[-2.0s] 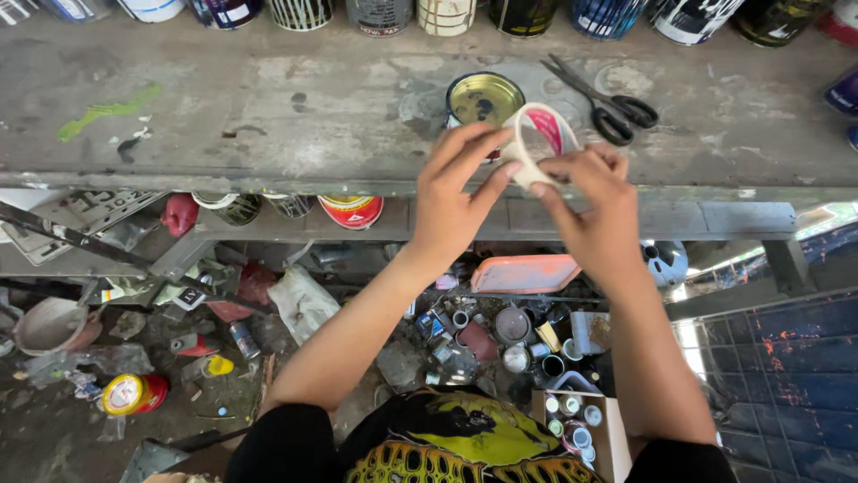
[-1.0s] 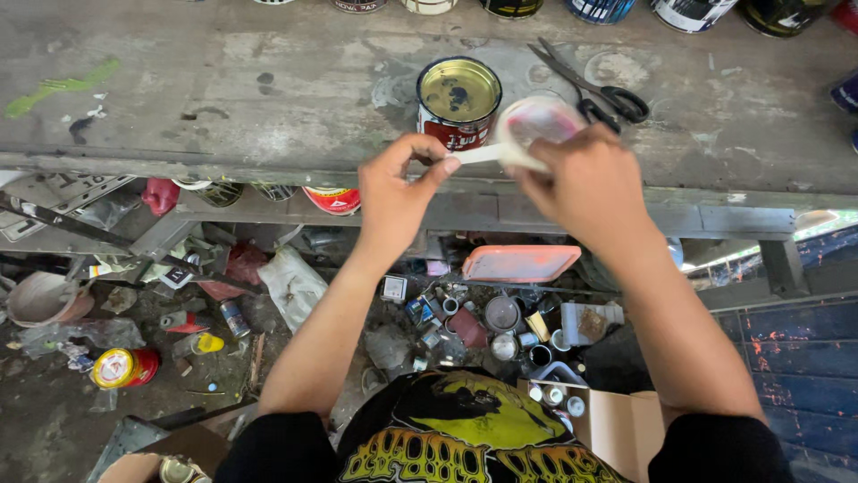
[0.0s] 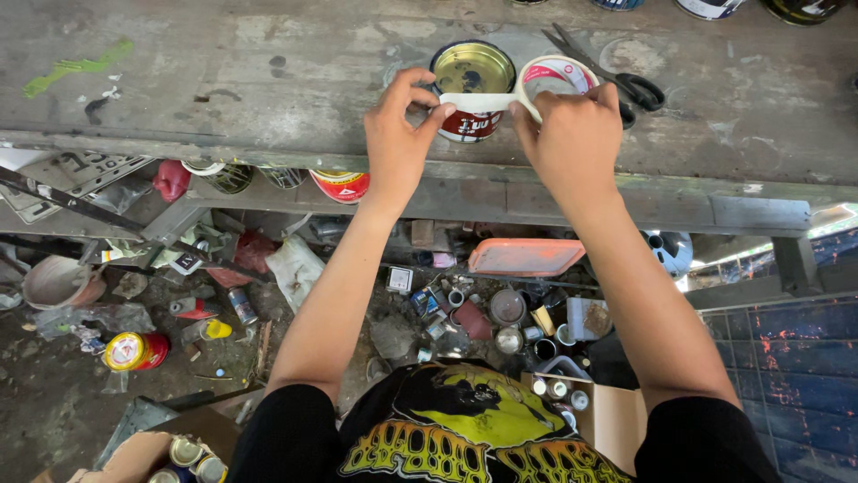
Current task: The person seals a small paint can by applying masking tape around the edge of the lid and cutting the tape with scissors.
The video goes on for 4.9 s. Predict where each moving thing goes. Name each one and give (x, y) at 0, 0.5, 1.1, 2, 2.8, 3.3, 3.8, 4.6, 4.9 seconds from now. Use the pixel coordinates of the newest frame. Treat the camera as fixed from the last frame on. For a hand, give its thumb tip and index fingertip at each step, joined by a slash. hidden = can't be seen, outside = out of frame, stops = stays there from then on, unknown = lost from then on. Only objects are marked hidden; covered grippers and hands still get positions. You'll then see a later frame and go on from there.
small paint can with gold lid: (472, 89) (470, 93) (467, 106) (476, 97) (463, 110) (461, 103) (453, 111) (459, 115) (463, 108)
roll of masking tape: (556, 90) (552, 93) (555, 94) (558, 93) (549, 89) (555, 95) (539, 99) (540, 113) (545, 110)
left hand: (451, 109)/(429, 78) (472, 131)/outside (449, 144)/(462, 25) (498, 141)/(417, 86) (462, 153)/(418, 14) (488, 138)/(382, 41) (459, 143)/(406, 23) (443, 157)/(355, 50) (503, 144)/(390, 73)
right hand: (513, 108)/(543, 124) (506, 115)/(538, 126) (514, 120)/(539, 121) (513, 115)/(532, 119) (506, 133)/(530, 124) (512, 130)/(534, 120) (505, 127)/(527, 125) (515, 150)/(529, 135) (517, 145)/(529, 127)

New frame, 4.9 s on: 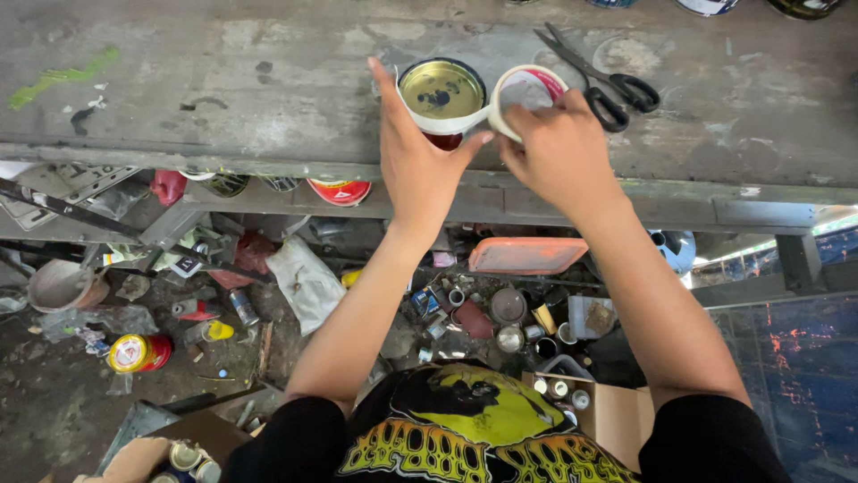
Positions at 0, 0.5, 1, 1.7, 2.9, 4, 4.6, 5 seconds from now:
small paint can with gold lid: (442, 102) (432, 98) (439, 100) (427, 92) (428, 89) (419, 88) (419, 86) (413, 92)
roll of masking tape: (530, 102) (526, 92) (523, 83) (512, 72) (515, 69) (508, 62) (501, 101) (498, 73)
left hand: (488, 137)/(370, 68) (455, 138)/(366, 22) (448, 147)/(381, 21) (467, 124)/(350, 35) (474, 137)/(354, 51) (424, 127)/outside (448, 116)/outside (421, 130)/outside
right hand: (503, 138)/(513, 119) (498, 130)/(518, 125) (485, 110)/(507, 108) (491, 124)/(498, 104) (488, 118)/(499, 99) (469, 98)/(496, 92) (476, 138)/(499, 130) (459, 101)/(494, 106)

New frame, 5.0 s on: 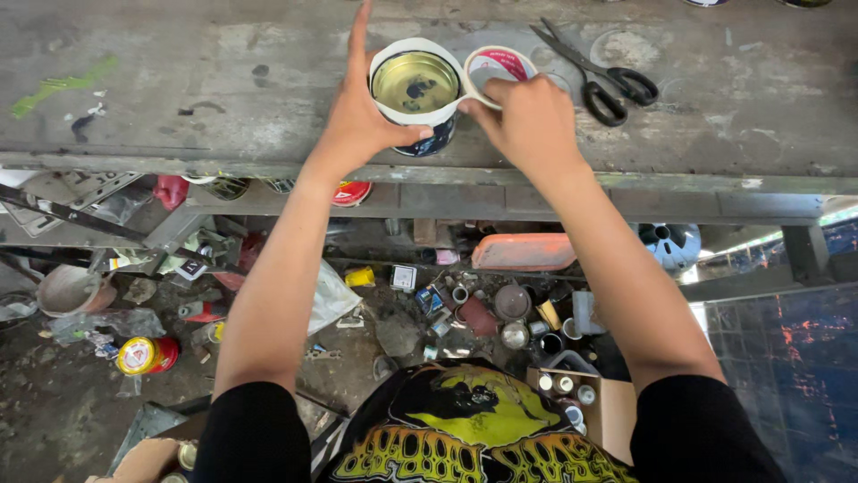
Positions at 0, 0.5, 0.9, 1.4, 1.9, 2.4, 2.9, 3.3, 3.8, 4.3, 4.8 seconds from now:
roll of masking tape: (500, 78) (495, 81) (492, 87) (506, 72) (502, 66) (504, 76) (504, 79) (516, 78) (520, 78) (519, 78) (526, 91)
black-handled scissors: (599, 74) (599, 74) (599, 74) (599, 74) (599, 74) (599, 74) (602, 62) (663, 43) (696, 77) (532, 54) (496, 77)
left hand: (425, 134)/(363, 6) (432, 143)/(341, 11) (438, 120)/(327, 13) (419, 138)/(363, 1) (422, 136)/(369, 1) (483, 54)/(456, 24) (496, 49)/(492, 27) (511, 54)/(506, 27) (518, 51)/(513, 24) (518, 44)/(518, 18) (528, 27)/(521, 12)
right hand: (462, 106)/(496, 111) (476, 119)/(480, 100) (472, 126)/(488, 120) (467, 112)/(494, 110) (461, 100)/(485, 100) (479, 117)/(486, 93) (599, 120)/(645, 74) (662, 90)/(694, 48) (698, 115)/(715, 38) (615, 98)/(644, 79) (652, 115)/(695, 96)

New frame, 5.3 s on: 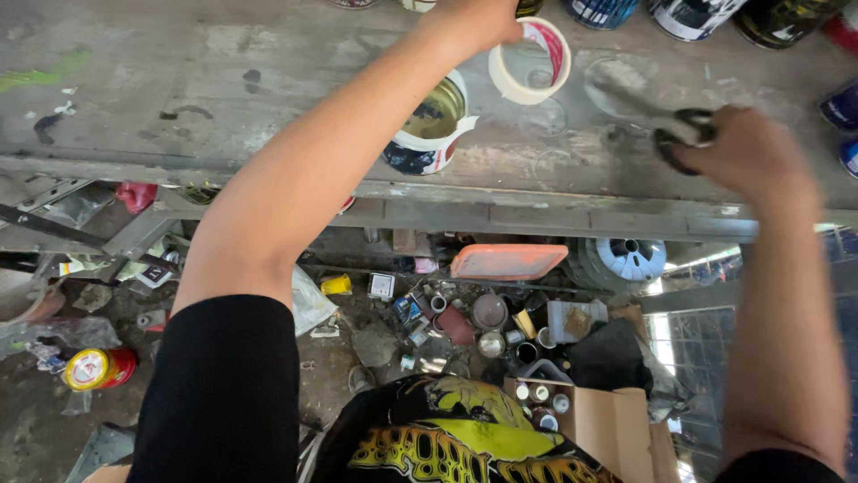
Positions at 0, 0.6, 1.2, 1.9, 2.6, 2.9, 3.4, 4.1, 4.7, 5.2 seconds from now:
small paint can with gold lid: (432, 126) (432, 126) (418, 109) (414, 118) (418, 116) (424, 115) (427, 97) (400, 102) stops
roll of masking tape: (530, 60) (545, 69) (552, 116) stops
black-handled scissors: (664, 123) (600, 113) stops
left hand: (516, 35)/(507, 13) (536, 43)/(517, 30) (444, 169)/(346, 73) (420, 173)/(355, 48) (424, 174)/(361, 49) (429, 173)/(369, 51) (405, 151)/(398, 14) (408, 162)/(413, 130) (382, 138)/(391, 121) (407, 163)/(410, 133)
right hand: (674, 163)/(717, 156) (527, 110)/(546, 101) (487, 132)/(494, 95) (425, 154)/(457, 87) (426, 161)/(426, 143) (425, 163)/(430, 141) (449, 149)/(489, 76) (432, 147)/(425, 123) (420, 156)/(416, 125) (429, 153)/(425, 129)

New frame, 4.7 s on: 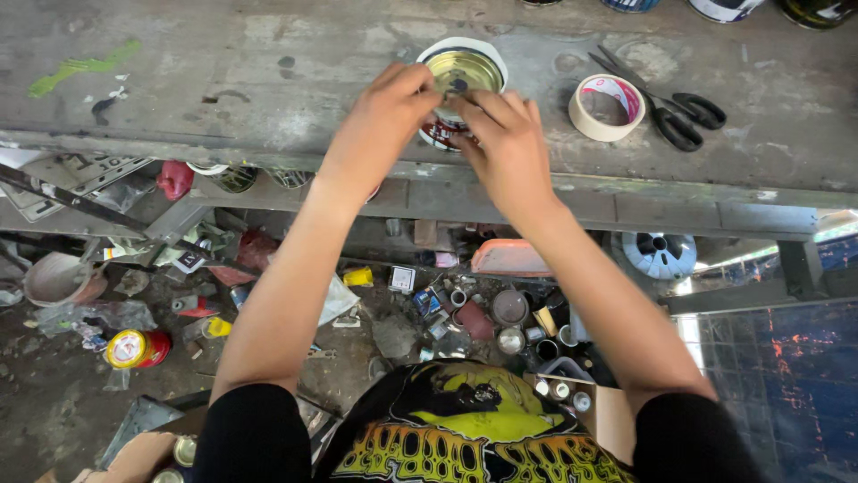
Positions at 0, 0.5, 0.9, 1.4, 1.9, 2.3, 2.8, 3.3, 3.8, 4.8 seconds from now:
left hand: (427, 124)/(437, 107) (450, 150)/(456, 120) (463, 146)/(469, 116) (445, 147)/(450, 112) (464, 135)/(460, 117) (461, 138)/(456, 114) (440, 142)/(432, 103) (459, 139)/(457, 115) (455, 142)/(454, 118) (456, 146)/(463, 118)
right hand: (462, 143)/(462, 112) (472, 141)/(472, 116) (485, 132)/(479, 110) (475, 147)/(475, 118) (479, 141)/(482, 122) (479, 129)/(477, 106) (470, 145)/(475, 118) (481, 135)/(482, 117) (477, 138)/(468, 119) (482, 131)/(481, 112)

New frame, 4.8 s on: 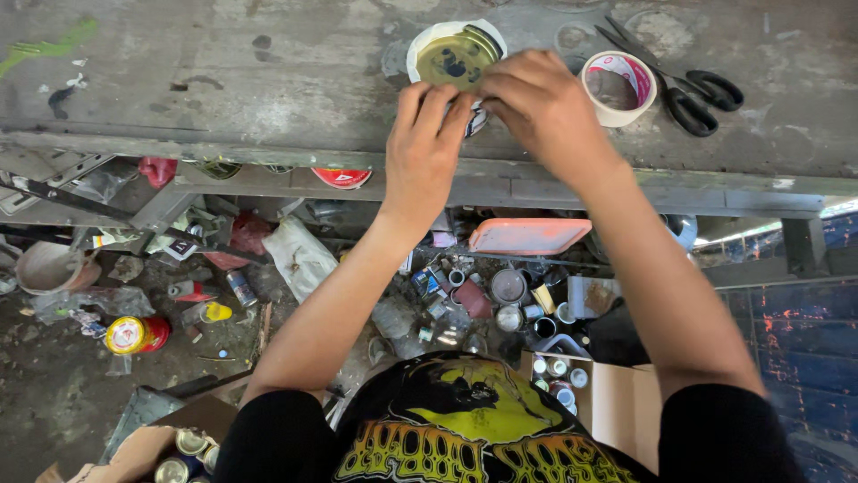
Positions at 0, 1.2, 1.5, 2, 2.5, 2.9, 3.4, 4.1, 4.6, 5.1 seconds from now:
small paint can with gold lid: (456, 72) (442, 65) (440, 66) (459, 59) (460, 56) (466, 55) (480, 60) (462, 57) (476, 65) (468, 64)
left hand: (460, 126)/(467, 95) (456, 118)/(459, 87) (458, 100)/(458, 86) (468, 129)/(477, 92) (468, 104)/(473, 80) (477, 84)/(477, 71) (437, 80)/(457, 45) (468, 96)/(471, 76) (485, 87)/(474, 68) (448, 114)/outside
right hand: (487, 109)/(487, 88) (479, 105)/(478, 79) (479, 101)/(475, 84) (499, 115)/(503, 103) (487, 98)/(493, 80) (499, 90)/(499, 70) (519, 98)/(525, 64) (482, 97)/(486, 75) (498, 88)/(491, 72) (474, 116)/outside

